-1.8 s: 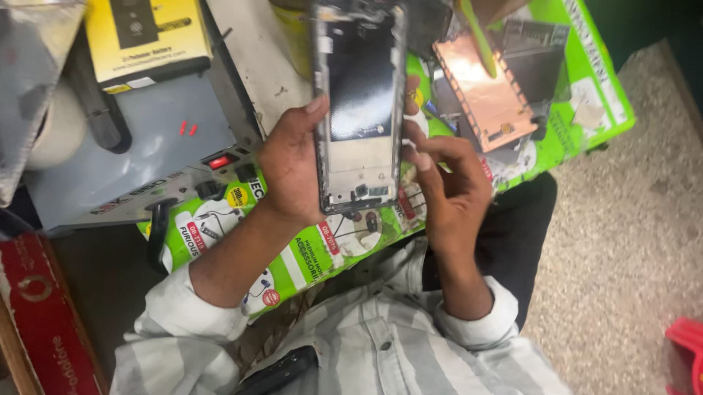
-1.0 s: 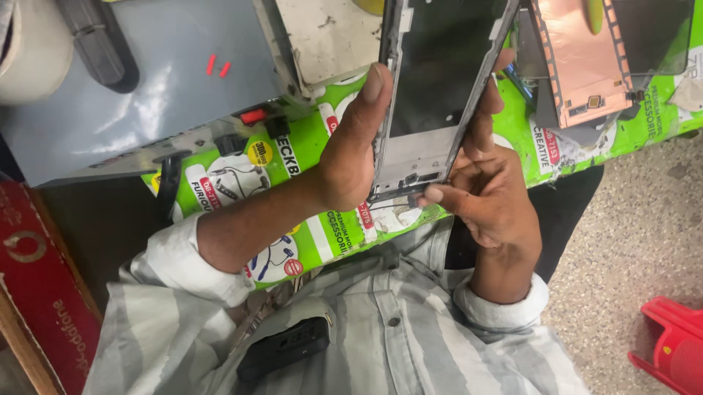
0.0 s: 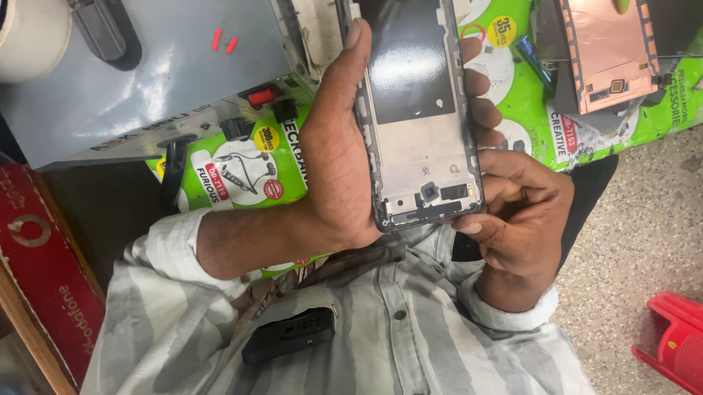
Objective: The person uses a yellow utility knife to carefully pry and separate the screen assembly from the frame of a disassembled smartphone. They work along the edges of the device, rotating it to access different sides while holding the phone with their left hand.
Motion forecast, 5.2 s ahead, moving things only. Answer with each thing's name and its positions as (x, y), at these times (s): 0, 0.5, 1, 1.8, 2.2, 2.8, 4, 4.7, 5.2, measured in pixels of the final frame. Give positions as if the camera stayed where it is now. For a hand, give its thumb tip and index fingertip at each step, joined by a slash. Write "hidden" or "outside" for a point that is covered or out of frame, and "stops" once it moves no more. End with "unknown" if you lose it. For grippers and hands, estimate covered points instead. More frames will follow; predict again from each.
disassembled smartphone frame: (411, 88) (343, 97) (367, 286) (421, 279) (528, 233) (554, 213) (486, 201) (456, 206) (472, 166)
left hand: (350, 38)/(458, 68) (357, 210)/(405, 105) (451, 310)/(338, 300) (544, 342)/(396, 322) (536, 157)/(551, 95) (548, 188)/(559, 171) (524, 137)/(549, 175) (492, 115)/(519, 195) (444, 15)/(563, 49)
right hand: (465, 220)/(476, 168) (463, 190)/(473, 143) (464, 216)/(458, 194) (511, 224)/(499, 192) (631, 240)/(631, 211) (580, 222)/(577, 200) (549, 183)/(555, 167) (563, 158)/(556, 140) unknown

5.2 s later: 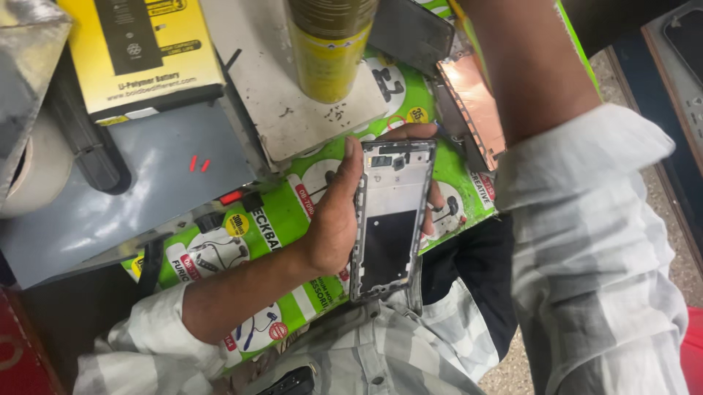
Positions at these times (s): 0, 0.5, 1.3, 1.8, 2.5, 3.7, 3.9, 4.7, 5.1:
disassembled smartphone frame: (391, 222) (381, 229) (382, 238) (351, 293) (353, 297) (352, 289) (352, 291) stops
yellow utility knife: hidden hidden (594, 172) (502, 244) (478, 242) (477, 240) (475, 239) (477, 242) (478, 244)
left hand: (344, 134)/(430, 136) (334, 137)/(426, 152) (349, 158)/(430, 176) (403, 218)/(413, 270) (398, 227)/(383, 285) (396, 235)/(373, 288) (399, 244)/(407, 259) (400, 257)/(413, 238) (398, 263)/(413, 233)

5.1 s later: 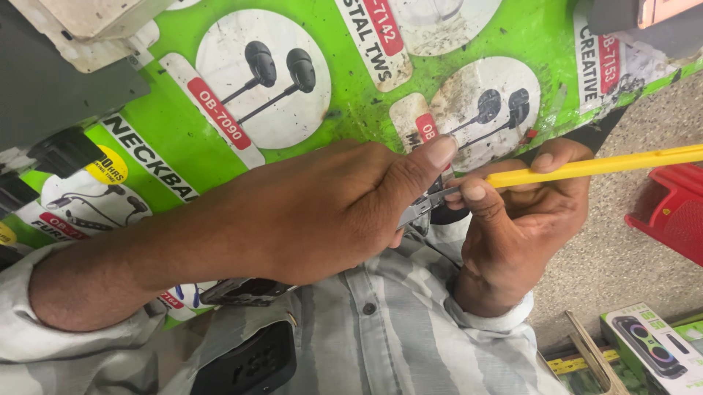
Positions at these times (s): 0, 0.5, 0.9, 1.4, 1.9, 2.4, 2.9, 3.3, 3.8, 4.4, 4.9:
disassembled smartphone frame: (324, 252) (321, 252) (323, 252) (325, 251) (327, 251) (327, 254) (382, 314) outside outside outside outside
yellow utility knife: (577, 169) (569, 158) (572, 166) (577, 171) (573, 159) (568, 157) outside outside (540, 382) outside outside
left hand: (411, 201)/(451, 136) (400, 225)/(461, 139) (394, 238)/(448, 140) (400, 230)/(454, 143) (400, 235)/(454, 142) (412, 206)/(429, 154) (393, 140)/(485, 231) (287, 280)/(538, 325) (373, 355)/(507, 356) unknown
right hand: (474, 174)/(533, 170) (476, 181)/(528, 161) (471, 179)/(529, 165) (473, 176)/(532, 172) (477, 181)/(533, 163) (496, 179)/(537, 156) (661, 164)/outside (585, 347)/(634, 299) (548, 330)/(555, 314) (482, 323)/(559, 359) (475, 306)/(553, 379)

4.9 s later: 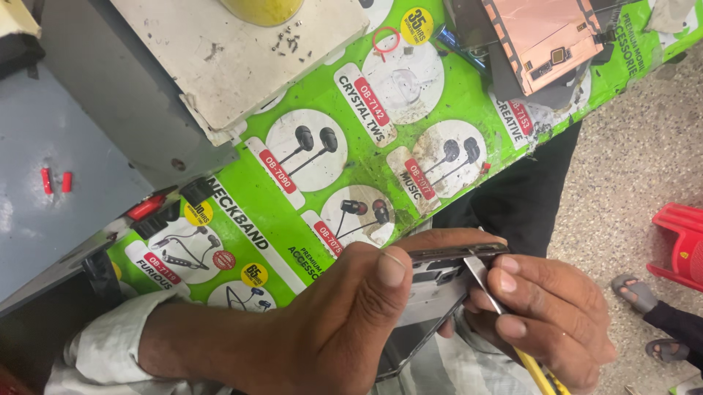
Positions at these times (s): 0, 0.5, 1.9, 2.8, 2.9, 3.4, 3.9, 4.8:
disassembled smartphone frame: (420, 313) (433, 299) (439, 275) (417, 287) (415, 294) (422, 307) (432, 250) (446, 252)
yellow utility knife: (525, 357) (527, 358) (494, 75) stops
left hand: (393, 271)/(433, 273) (406, 283)/(459, 241) (422, 239)/(482, 237) (416, 193)/(466, 262) (416, 187)/(473, 266) (416, 181)/(482, 272) (459, 204)/(457, 267) (480, 263)/(475, 240)
right hand: (466, 278)/(522, 309) (473, 276)/(522, 309) (519, 166)/(560, 131) (520, 200)/(483, 210) (528, 207)/(485, 217) (525, 221)/(493, 228) (492, 226)/(488, 204) (483, 242)/(488, 222)

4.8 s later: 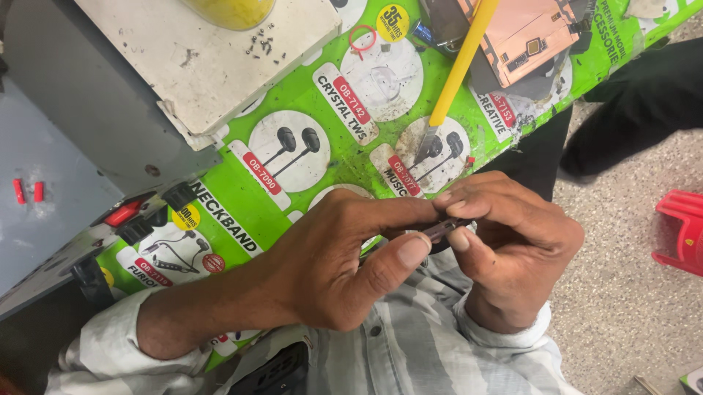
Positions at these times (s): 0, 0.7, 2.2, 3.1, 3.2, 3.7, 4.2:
disassembled smartphone frame: (412, 241) (421, 277) (380, 254) (385, 280) (383, 280) (383, 286) (384, 288)
yellow utility knife: (459, 68) (459, 68) (620, 181) (501, 308) (500, 306) (503, 302) (514, 300)
left hand: (429, 246)/(438, 228) (427, 324)/(454, 249) (334, 141)/(443, 156) (411, 245)/(446, 189) (406, 250)/(444, 187) (398, 256)/(444, 190) (405, 257)/(451, 194)
right hand: (452, 230)/(457, 211) (454, 269)/(466, 244) (557, 187)/(572, 179) (438, 240)/(480, 242) (437, 237)/(479, 240) (441, 230)/(475, 238) (449, 224)/(479, 241)

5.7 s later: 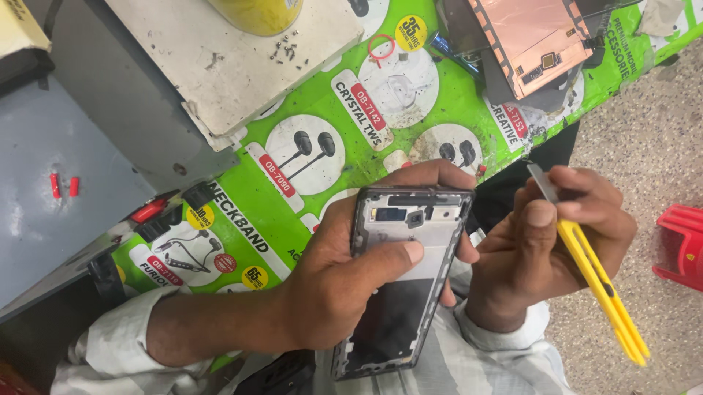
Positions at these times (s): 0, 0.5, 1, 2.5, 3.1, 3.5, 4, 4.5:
disassembled smartphone frame: (400, 281) (404, 293) (416, 284) stops
yellow utility knife: (588, 263) (539, 310) (519, 346) (495, 356) (487, 360) (490, 360) (498, 359) (487, 359)
left hand: (413, 252)/(464, 186) (420, 265)/(469, 204) (424, 291)/(481, 229) (440, 287)/(464, 235) (443, 291)/(464, 235) (448, 290)/(468, 237) (440, 288)/(468, 231) (435, 287)/(461, 237)
right hand: (551, 209)/(566, 208) (481, 260)/(522, 274) (445, 293)/(497, 307) (449, 315)/(497, 331) (454, 311)/(493, 328) (453, 310)/(493, 327) (451, 320)/(494, 331) (445, 313)/(487, 329)

